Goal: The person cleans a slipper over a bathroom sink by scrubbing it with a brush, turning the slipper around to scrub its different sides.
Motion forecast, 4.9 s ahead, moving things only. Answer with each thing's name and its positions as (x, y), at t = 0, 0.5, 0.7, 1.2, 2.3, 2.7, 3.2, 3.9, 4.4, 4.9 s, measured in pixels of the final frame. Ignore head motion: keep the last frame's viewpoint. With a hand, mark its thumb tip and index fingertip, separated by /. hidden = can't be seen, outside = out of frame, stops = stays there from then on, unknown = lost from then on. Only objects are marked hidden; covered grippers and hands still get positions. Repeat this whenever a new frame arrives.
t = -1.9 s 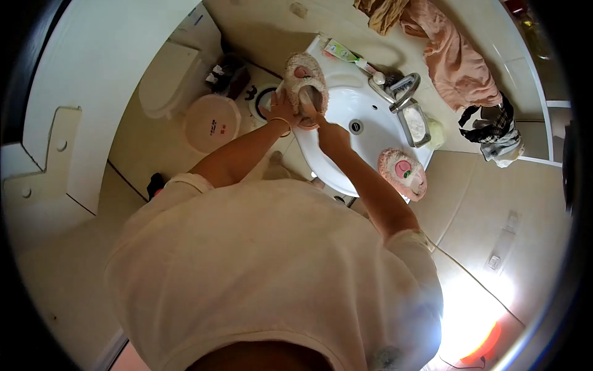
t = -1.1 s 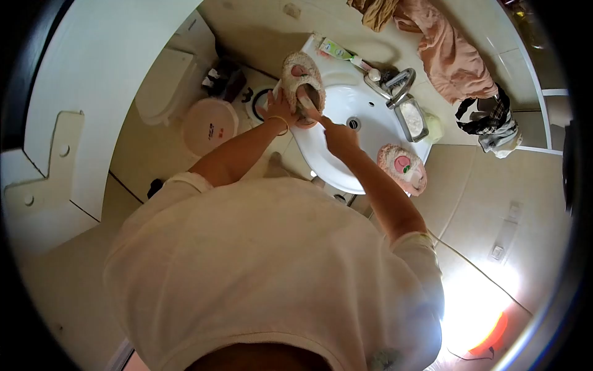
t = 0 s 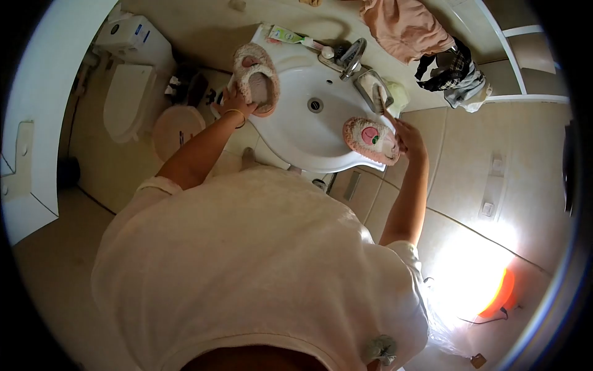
pink scrub brush: (386, 112) (280, 107) (268, 101) (272, 86) (274, 97) (274, 92) (261, 77) (274, 96) (267, 83) (266, 103)
right hand: (394, 123)/(390, 123) (293, 117)/(292, 107) (276, 116)/(275, 103) (279, 96)/(275, 86) (282, 115)/(277, 97) (281, 108)/(276, 89) (265, 87)/(263, 73) (286, 115)/(280, 97) (278, 101)/(277, 87) (277, 116)/(271, 107)

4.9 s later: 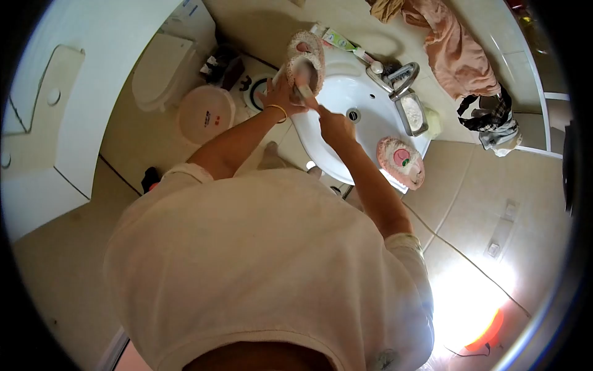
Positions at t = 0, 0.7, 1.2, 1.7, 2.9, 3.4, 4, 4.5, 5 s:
pink scrub brush: (314, 104) (320, 96) (316, 113) (312, 108) (314, 105) (316, 83) (310, 104) (318, 99) (317, 84)
left hand: (306, 111)/(285, 75) (303, 102)/(286, 72) (294, 91)/(286, 76) (290, 100)/(284, 89) (297, 110)/(300, 90) (292, 109)/(300, 101) (287, 114)/(300, 100) (285, 122)/(298, 105) (287, 118)/(298, 103)
right hand: (323, 119)/(318, 109) (330, 115)/(328, 108) (324, 132)/(325, 117) (321, 126)/(321, 115) (318, 126)/(318, 111) (317, 99)/(319, 77) (313, 115)/(309, 97) (320, 119)/(321, 98) (319, 103)/(321, 84)

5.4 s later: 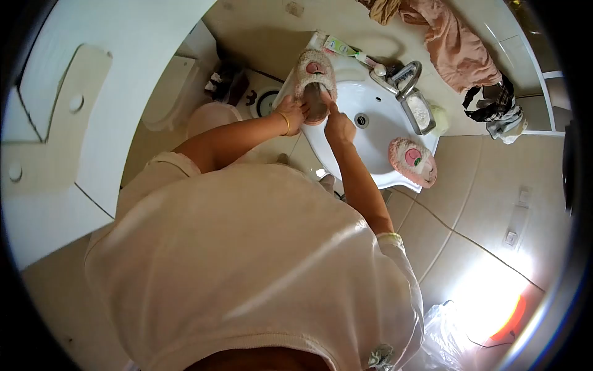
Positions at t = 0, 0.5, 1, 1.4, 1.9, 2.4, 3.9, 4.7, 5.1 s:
pink scrub brush: (328, 99) (319, 102) (317, 120) (320, 116) (319, 133) (318, 115) (315, 120) (322, 98) (329, 104)
left hand: (299, 127)/(307, 111) (299, 124)/(303, 114) (297, 142)/(305, 123) (298, 140)/(306, 123) (297, 138)/(305, 124) (295, 138)/(306, 123) (296, 130)/(300, 122) stops
right hand: (330, 116)/(333, 102) (324, 117)/(323, 107) (321, 139)/(320, 123) (326, 144)/(324, 126) (327, 150)/(325, 131) (321, 140)/(318, 121) (321, 140)/(318, 127) (324, 115)/(324, 99) (333, 124)/(332, 110)

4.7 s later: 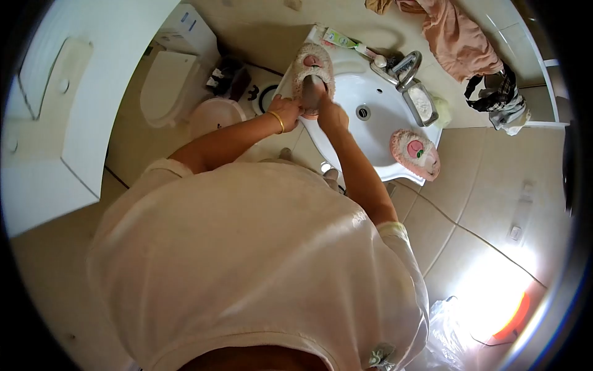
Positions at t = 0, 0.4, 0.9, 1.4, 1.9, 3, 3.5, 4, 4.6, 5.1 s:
pink fluffy slipper: (313, 79) (313, 78) (313, 77) (313, 76) (314, 75) (298, 77) (307, 77) (304, 85) (308, 83) (305, 88)
pink scrub brush: (321, 90) (328, 95) (327, 114) (324, 130) (331, 141) (344, 127) (338, 85) (338, 100) (371, 117) (425, 111)
left hand: (295, 121)/(298, 114) (295, 120)/(302, 114) (296, 119)/(301, 112) (296, 120)/(299, 112) (309, 113)/(305, 108) (302, 78)/(304, 79) (314, 81)/(315, 88) (311, 95)/(309, 101) (331, 88)/(309, 60) (316, 84)/(311, 67)
right hand: (323, 107)/(323, 90) (332, 115)/(331, 102) (334, 136)/(333, 122) (330, 149)/(329, 134) (340, 164)/(340, 150) (349, 151)/(351, 139) (343, 108)/(341, 92) (340, 116)/(341, 104) (371, 140)/(374, 127) (430, 120)/(428, 117)

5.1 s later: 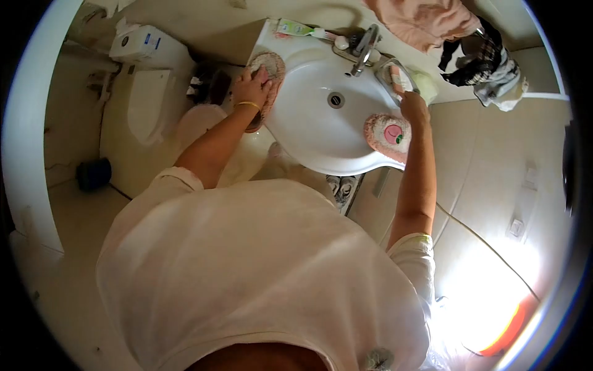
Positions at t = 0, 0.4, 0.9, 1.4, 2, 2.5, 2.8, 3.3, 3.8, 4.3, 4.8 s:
pink fluffy slipper: (259, 90) (260, 89) (259, 91) (261, 89) (261, 89) (258, 86) (259, 85) (258, 85) (257, 78) (254, 73) (250, 72)
pink scrub brush: (400, 90) (299, 119) (289, 99) (288, 114) (296, 71) (300, 83) (298, 68) (300, 79) (317, 81) (295, 121) (297, 96)
left hand: (270, 83)/(263, 67) (265, 82)/(263, 67) (264, 83)/(264, 67) (262, 82)/(263, 68) (262, 83)/(267, 71) (261, 83)/(270, 74) (261, 83)/(269, 76) (259, 84)/(270, 77) (262, 87)/(272, 82) (285, 82)/(280, 71) (276, 84)/(276, 73)
right hand: (407, 99)/(405, 96) (306, 137)/(307, 131) (293, 122)/(295, 108) (294, 135)/(295, 117) (304, 90)/(303, 80) (310, 105)/(307, 94) (307, 89)/(305, 78) (307, 99)/(307, 89) (319, 101)/(325, 90) (302, 137)/(304, 128) (304, 115)/(305, 106)

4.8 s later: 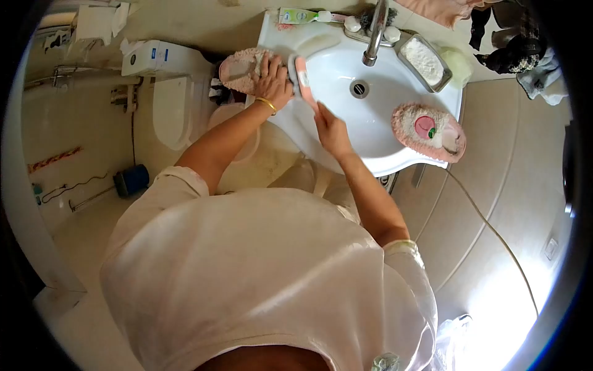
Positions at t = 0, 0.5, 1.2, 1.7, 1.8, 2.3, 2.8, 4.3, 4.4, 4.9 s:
pink fluffy slipper: (255, 73) (260, 74) (262, 80) (263, 80) (264, 79) (266, 79) (264, 76) (270, 84) stops
pink scrub brush: (308, 95) (310, 84) (300, 101) (303, 120) (303, 144) (299, 124) (298, 106) (298, 98) (293, 128) (297, 92)
left hand: (286, 82)/(284, 70) (283, 89)/(285, 78) (281, 86)/(268, 80) (278, 86)/(270, 77) (276, 85)/(269, 74) (275, 90)/(271, 73) (286, 83)/(269, 75) (273, 79)/(274, 68) stops
right hand: (318, 115)/(319, 104) (322, 101)/(321, 96) (309, 122)/(312, 112) (317, 142)/(317, 129) (317, 158)/(317, 142) (310, 146)/(311, 133) (309, 131)/(310, 117) (303, 123)/(306, 110) (301, 149)/(301, 135) (304, 114)/(305, 98)

